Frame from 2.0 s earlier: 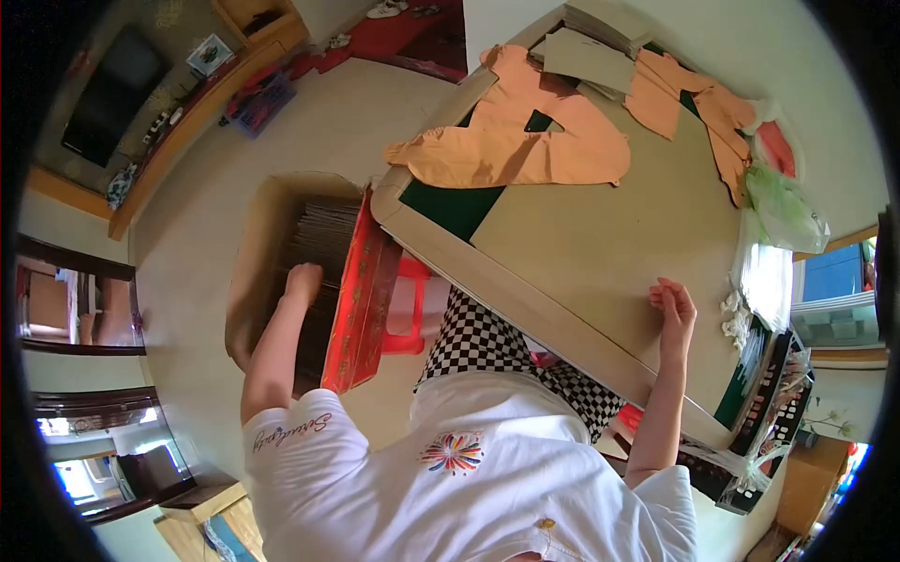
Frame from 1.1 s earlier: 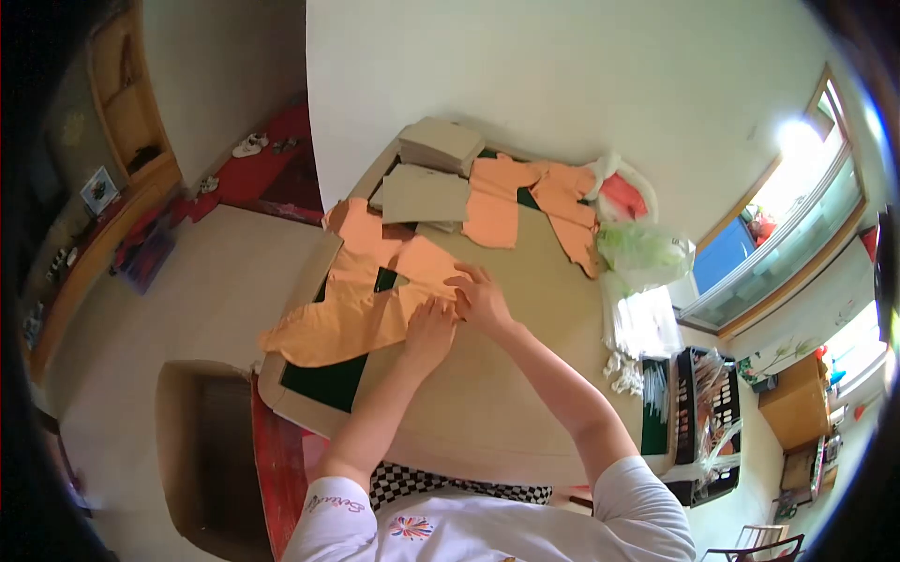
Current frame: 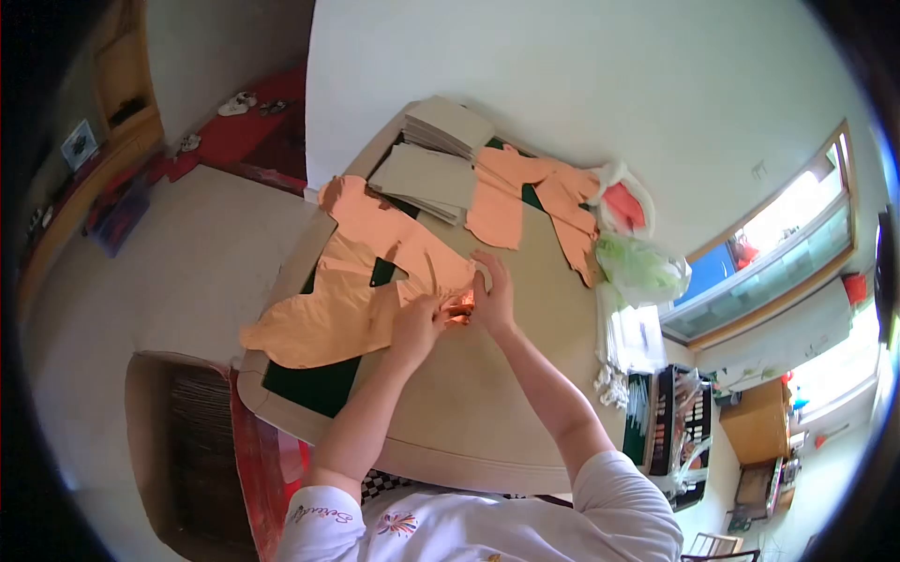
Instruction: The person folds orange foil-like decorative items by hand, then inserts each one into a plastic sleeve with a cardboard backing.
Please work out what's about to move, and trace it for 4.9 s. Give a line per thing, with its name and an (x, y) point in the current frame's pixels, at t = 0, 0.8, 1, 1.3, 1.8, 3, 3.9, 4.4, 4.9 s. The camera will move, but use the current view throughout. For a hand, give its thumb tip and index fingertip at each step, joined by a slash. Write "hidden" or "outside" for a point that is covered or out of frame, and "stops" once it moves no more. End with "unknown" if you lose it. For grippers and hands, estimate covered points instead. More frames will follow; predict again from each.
orange foil letter A balloon: (394, 288) (243, 233) (188, 218) (342, 226) (485, 362) (498, 355) (507, 352) (516, 350) (517, 342)
left hand: (441, 312)/(435, 312) (171, 214)/(174, 213) (117, 207)/(119, 189) (446, 278)/(453, 255) (515, 451)/(529, 447) (282, 254)/(278, 243) (230, 212)/(225, 203) (500, 397)/(507, 364) (498, 392)/(508, 361)
right hand: (477, 275)/(474, 256) (460, 325)/(457, 311) (459, 325)/(457, 312) (477, 323)/(474, 309) (546, 363)/(550, 341) (554, 375)/(565, 357) (552, 374)/(563, 357) (553, 394)/(562, 375) (593, 352)/(595, 347)

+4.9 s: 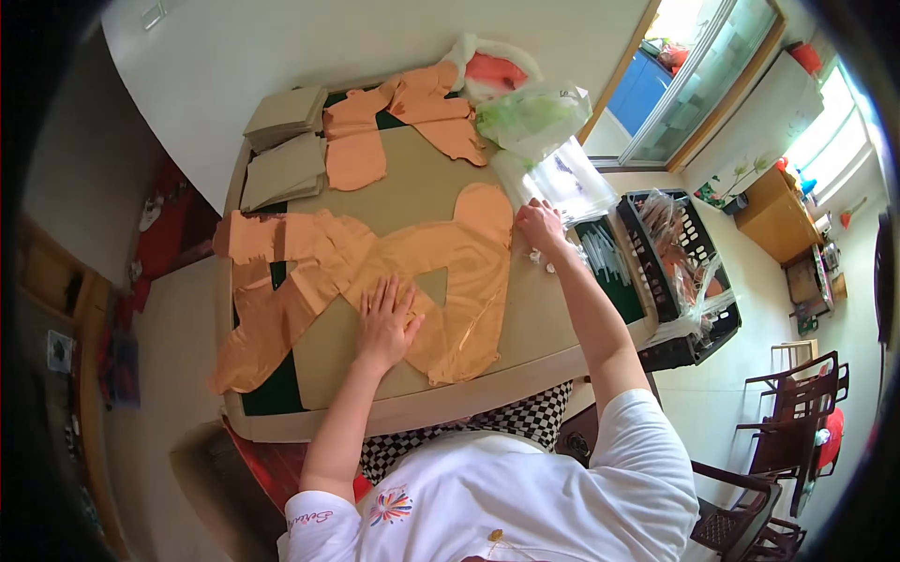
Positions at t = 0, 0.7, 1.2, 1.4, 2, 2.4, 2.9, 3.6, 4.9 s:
wide orange foil balloon: (439, 112) (439, 112) (439, 112) (439, 112) (434, 110) (436, 106) (450, 69) (444, 262) (438, 263)
left hand: (420, 318)/(411, 285) (405, 349)/(403, 343) (340, 349)/(335, 339) (334, 311)/(331, 301) (348, 278)/(348, 268) (348, 272)/(349, 263) (354, 287)/(352, 276) (391, 323)/(387, 304) (383, 316)/(378, 301)
right hand: (517, 226)/(517, 220) (295, 309)/(296, 301) (227, 281)/(211, 268) (340, 161)/(334, 157) (447, 134)/(452, 135) (464, 71)/(471, 76) (458, 72)/(464, 72) (444, 326)/(452, 320) (429, 168)/(435, 164)

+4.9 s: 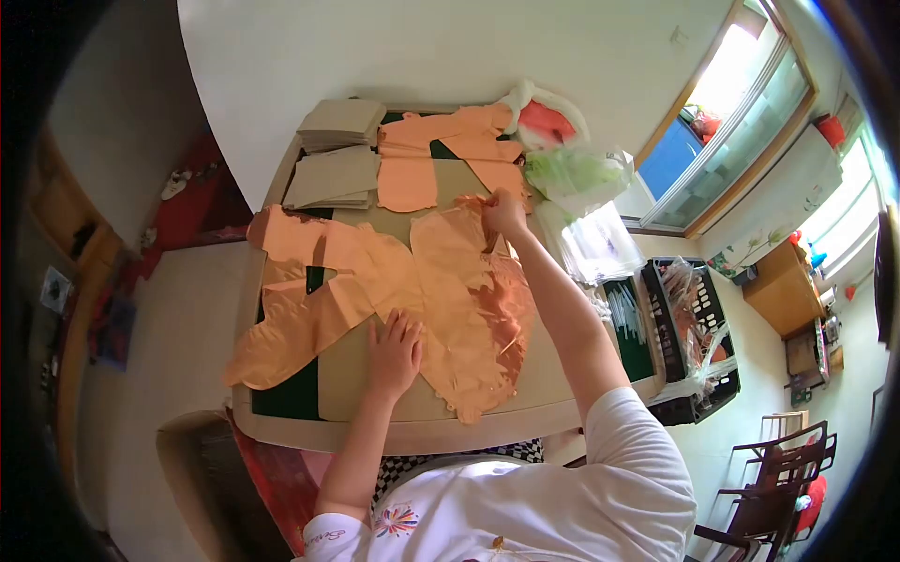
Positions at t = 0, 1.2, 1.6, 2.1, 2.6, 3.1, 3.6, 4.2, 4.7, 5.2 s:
wide orange foil balloon: (471, 298) (474, 304) (471, 305) (465, 328) stops
long orange foil balloon: (406, 166) (406, 166) (406, 166) (406, 166) (406, 166) (407, 159) (407, 158) (429, 132) (501, 102) (548, 186)
left hand: (418, 340)/(416, 325) (442, 348)/(441, 327) (461, 365)/(463, 343) (459, 359)/(458, 336) (404, 212)/(403, 208) (407, 188)/(405, 187) (409, 190)/(404, 191) (414, 202)/(413, 187) (436, 149)/(391, 94) (518, 190)/(515, 169)
right hand: (480, 206)/(486, 203) (467, 320)/(456, 297) (469, 318)/(458, 295) (469, 319)/(458, 295) (424, 214)/(415, 198) (420, 183)/(421, 186) (422, 182)/(424, 183) (457, 129)/(456, 129) (556, 84)/(554, 77) (643, 114)/(630, 109)

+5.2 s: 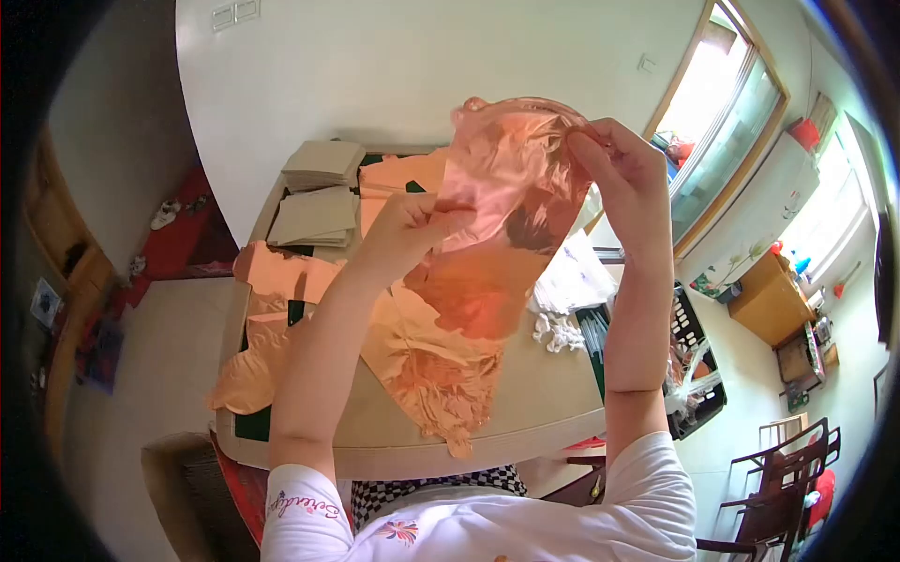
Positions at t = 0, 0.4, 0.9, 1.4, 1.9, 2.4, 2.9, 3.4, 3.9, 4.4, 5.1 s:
long orange foil balloon: (499, 218) (488, 207) (463, 206) (459, 212) (443, 328) (445, 336) (444, 338) (449, 340) (449, 340) (452, 329) (457, 328)
left hand: (467, 222)/(468, 204) (470, 209)/(474, 217) (424, 147)/(427, 178) (412, 163)/(418, 177) (423, 384)/(434, 366) (427, 392)/(437, 376) (428, 391)/(438, 378) (414, 381)/(428, 369) (453, 360)/(447, 334) stops
right hand: (572, 141)/(562, 138) (581, 148)/(568, 141) (468, 318)/(462, 304) (484, 308)/(487, 299) (479, 271)/(467, 254) (475, 287)/(468, 260) (477, 335)/(471, 316) (478, 334)/(474, 317) (478, 337)/(475, 317) (490, 328)/(499, 326) (489, 318)/(492, 301)

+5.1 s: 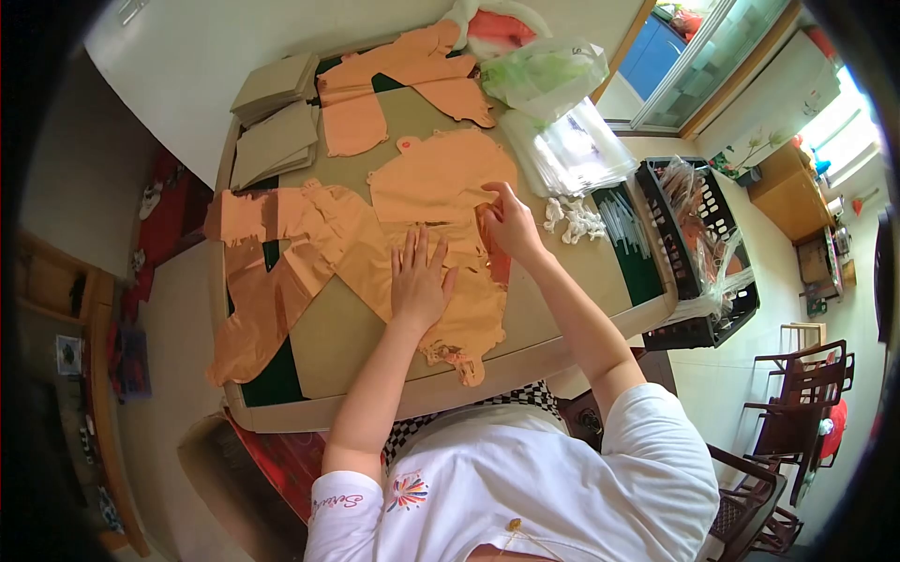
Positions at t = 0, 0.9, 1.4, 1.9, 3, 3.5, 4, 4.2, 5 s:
left hand: (453, 268)/(441, 237) (447, 267)/(436, 237) (449, 232)/(442, 206) (449, 237)/(440, 208) stops
right hand: (487, 212)/(489, 191) (465, 253)/(458, 225) (467, 254)/(457, 227) (478, 150)/(485, 138) (466, 136)/(474, 117) (460, 124)/(468, 102) (461, 164)/(464, 160) (460, 159)/(465, 163) (465, 169)/(458, 152)

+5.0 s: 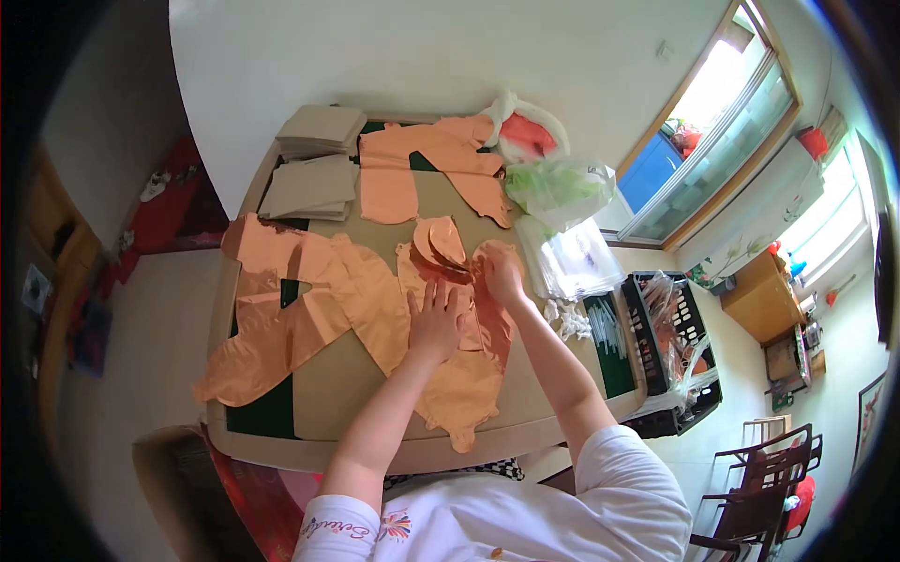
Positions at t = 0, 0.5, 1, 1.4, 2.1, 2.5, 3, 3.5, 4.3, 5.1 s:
orange foil letter A balloon: (377, 309) (377, 309) (377, 309) (377, 309) (377, 309) (377, 309) (480, 297) (432, 290) (430, 305) (433, 323)
long orange foil balloon: (450, 309) (447, 309) (448, 309) (443, 313) (449, 316) (449, 321) (449, 321) (447, 326) (446, 327) (447, 338)
right hand: (484, 261)/(480, 246) (470, 298)/(460, 275) (464, 302)/(460, 276) (465, 302)/(461, 277) (469, 300)/(466, 276) (477, 333)/(472, 316) (498, 277)/(503, 272) (467, 307)/(466, 281) (465, 314)/(463, 289) (512, 390)/(489, 375)

